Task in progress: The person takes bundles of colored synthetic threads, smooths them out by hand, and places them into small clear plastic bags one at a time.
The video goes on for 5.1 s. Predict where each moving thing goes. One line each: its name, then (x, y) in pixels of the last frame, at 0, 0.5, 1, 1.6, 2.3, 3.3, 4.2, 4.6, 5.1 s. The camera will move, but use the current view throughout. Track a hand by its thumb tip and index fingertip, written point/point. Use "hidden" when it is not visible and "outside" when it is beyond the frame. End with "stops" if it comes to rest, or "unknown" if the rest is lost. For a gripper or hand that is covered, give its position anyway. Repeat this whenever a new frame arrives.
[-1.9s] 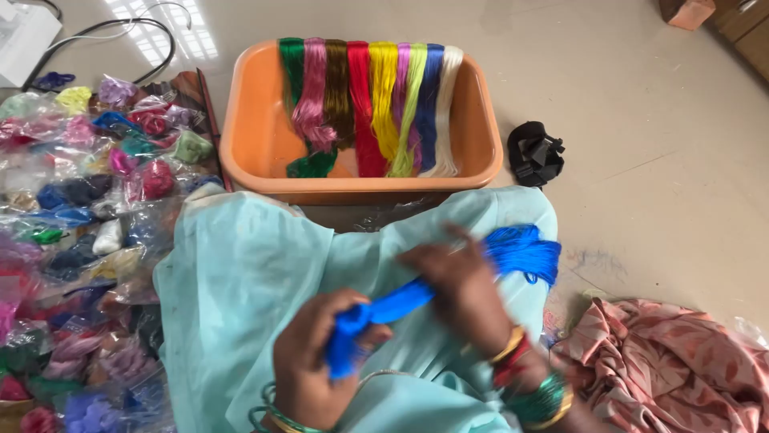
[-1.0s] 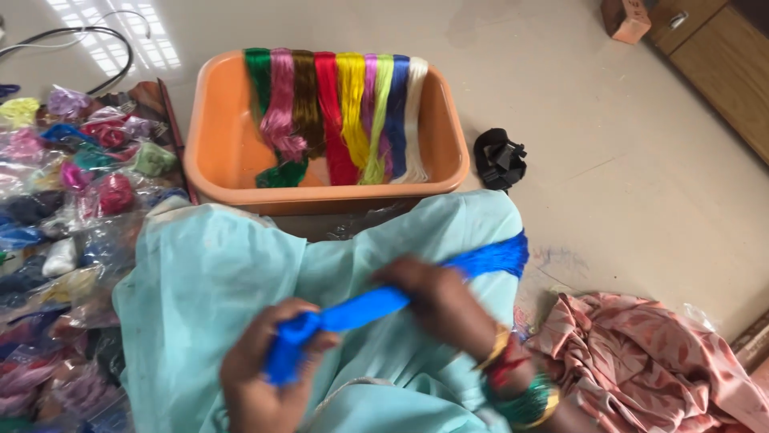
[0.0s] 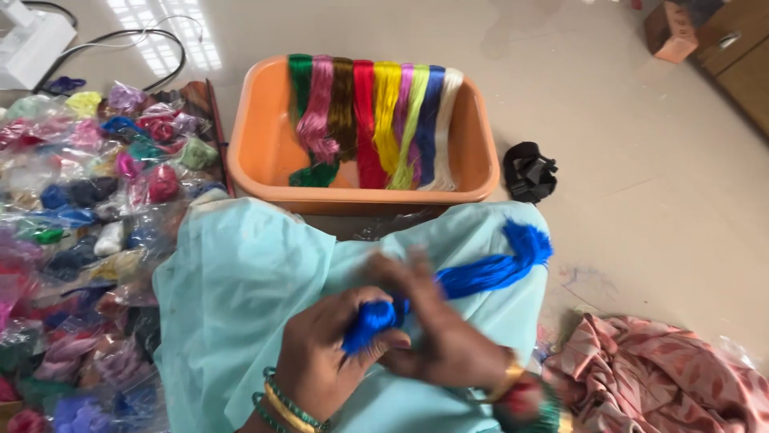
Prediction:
bright blue thread bundle: (447, 284) (445, 278) (420, 294) (406, 281) (415, 266) (432, 270) (418, 282) (409, 287) (425, 297)
left hand: (396, 328)/(374, 293) (341, 301)/(322, 285) (400, 324)/(368, 293) (342, 286)/(316, 270) (291, 278)/(276, 268) (311, 290)/(297, 273) (333, 287)/(322, 271) (344, 314)/(320, 295) (385, 322)/(361, 307)
right hand: (385, 356)/(388, 259) (600, 261)/(586, 246) (422, 288)/(406, 260) (565, 265)/(558, 223) (601, 260)/(577, 239) (608, 253)/(587, 234) (581, 271)/(589, 221) (441, 282)/(428, 265) (529, 292)/(537, 229)

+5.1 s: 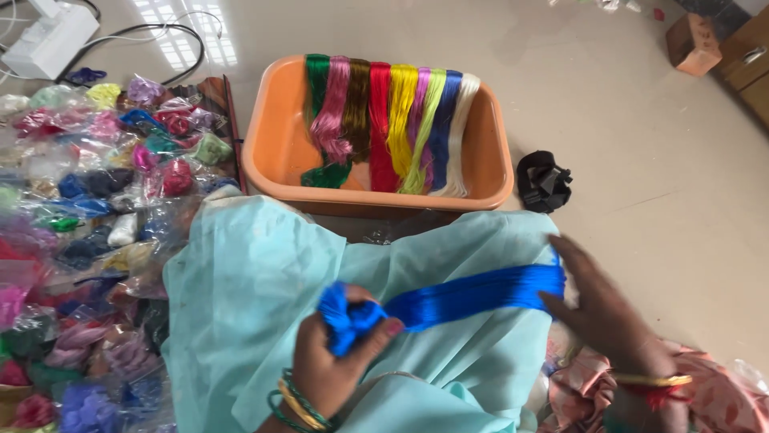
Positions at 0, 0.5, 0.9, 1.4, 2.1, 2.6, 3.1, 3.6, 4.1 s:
bright blue thread bundle: (439, 303) (413, 292) (413, 292) (391, 287) (448, 298) (416, 285) (434, 305) (425, 302) (470, 294)
left hand: (397, 327)/(373, 310) (330, 308)/(314, 301) (354, 300)/(333, 283) (318, 293)/(302, 277) (399, 344)/(369, 310) (290, 291)/(276, 274) (382, 351)/(361, 318) (354, 302)/(336, 284) (416, 333)/(401, 303)
right hand: (542, 303)/(552, 240) (543, 275)/(532, 245) (567, 279)/(579, 227) (529, 305)/(502, 275) (384, 339)/(370, 287) (618, 285)/(607, 261) (409, 349)/(380, 315) (570, 298)/(577, 239) (428, 362)/(412, 263)

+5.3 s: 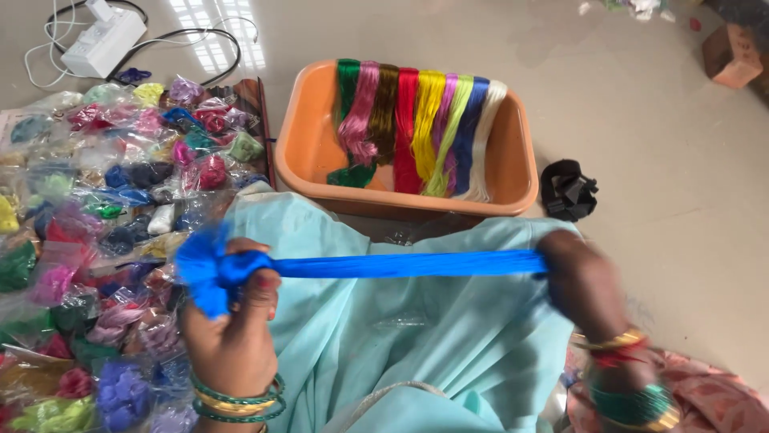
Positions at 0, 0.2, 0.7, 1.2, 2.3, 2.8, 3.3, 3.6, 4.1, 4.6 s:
bright blue thread bundle: (379, 265) (394, 276) (417, 315) (456, 304) (471, 267) (500, 334) (521, 306) (548, 298) (442, 276) (435, 287)
left hand: (274, 272)/(263, 257) (261, 262)/(250, 249) (384, 320)/(362, 282) (372, 307)/(355, 280) (439, 345)/(429, 296) (472, 389)/(492, 316) (395, 319)/(388, 318) (400, 337)/(399, 296) (369, 271)/(362, 247) (316, 285)/(303, 269)
right hand: (553, 265)/(541, 260) (654, 281)/(643, 265) (439, 340)/(410, 317) (595, 292)/(599, 255) (436, 358)/(430, 280) (605, 291)/(568, 283) (616, 239)/(604, 247) (642, 230)/(624, 235) (494, 311)/(478, 296) (556, 295)/(543, 283)

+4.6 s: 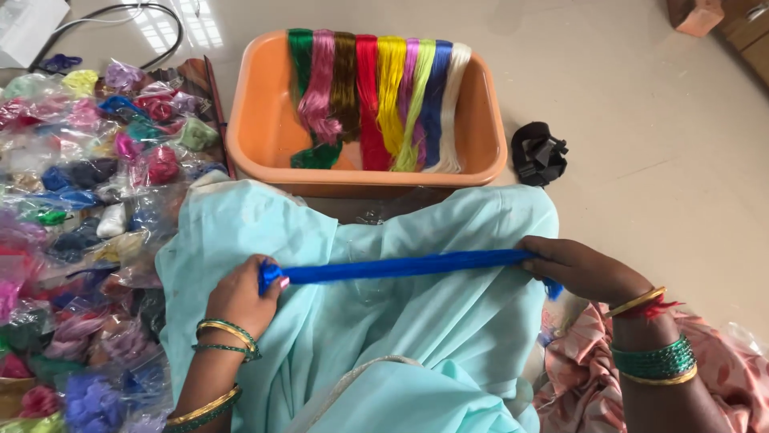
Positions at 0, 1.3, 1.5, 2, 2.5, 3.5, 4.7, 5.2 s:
bright blue thread bundle: (408, 265) (436, 283) (410, 265) (406, 273) (406, 280) (398, 277) (387, 290) (400, 286)
left hand: (284, 275)/(269, 260) (444, 295)/(458, 293) (418, 266)/(430, 279) (411, 272)/(417, 285) (412, 287)/(418, 297) (407, 284)/(414, 293) (390, 299)/(390, 259) (392, 294)/(395, 283)
right hand: (528, 262)/(516, 251) (468, 255)/(462, 252) (413, 248)/(408, 235) (420, 289)/(412, 270) (416, 295)/(412, 277) (422, 288)/(427, 280) (405, 302)/(389, 274) (409, 291)/(408, 267)

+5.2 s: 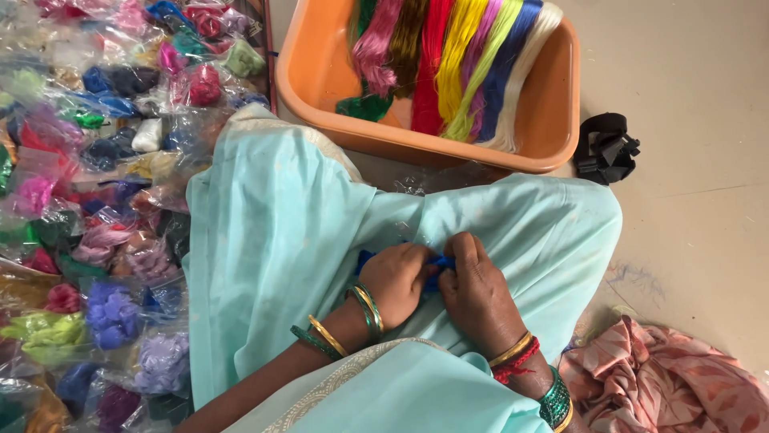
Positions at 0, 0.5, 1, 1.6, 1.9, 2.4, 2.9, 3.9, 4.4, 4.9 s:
bright blue thread bundle: (435, 265) (433, 289) (432, 272) (456, 272) (524, 280) (494, 266) (517, 227) (467, 239) (433, 243) (406, 249)
left hand: (424, 270)/(428, 259) (427, 271)/(440, 281) (425, 256)/(436, 268) (435, 274)/(427, 264) (423, 271)/(434, 252) (409, 239)/(420, 223) (462, 196)/(473, 153) (419, 251)/(417, 272) (437, 254)/(436, 259) (425, 277)/(437, 286)
right hand: (446, 272)/(452, 248) (453, 274)/(452, 257) (448, 280)/(449, 250) (524, 280)/(522, 267) (669, 306)/(653, 289) (592, 301)/(582, 292) (520, 261)/(500, 243) (584, 262)/(550, 236) (462, 292)/(432, 258) (432, 256)/(395, 206)

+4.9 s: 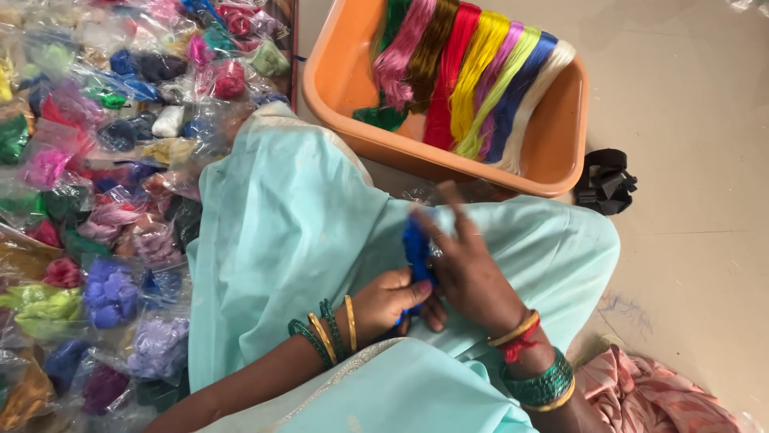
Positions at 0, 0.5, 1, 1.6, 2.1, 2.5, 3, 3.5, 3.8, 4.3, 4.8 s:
bright blue thread bundle: (417, 259) (426, 266) (416, 268) (413, 265) (423, 271) (420, 275) (421, 285) (424, 273) (433, 279) (453, 270) (460, 251)
left hand: (432, 288)/(442, 298) (427, 284)/(436, 296) (418, 281)/(406, 240) (425, 280)/(401, 237) (429, 293)/(425, 259) (415, 275)/(417, 259) (405, 275)/(422, 277) (418, 275)/(433, 269) (426, 290)/(429, 280) (421, 284)/(415, 274) (445, 287)/(448, 294)
right hand: (443, 268)/(413, 216) (441, 292)/(435, 275) (450, 293)/(448, 277) (433, 288)/(435, 240) (445, 289)/(435, 261) (439, 292)/(436, 269) (441, 295)/(434, 277) (446, 292)/(442, 266) (444, 299)/(449, 273) (483, 283)/(483, 263) (482, 254)/(488, 235)

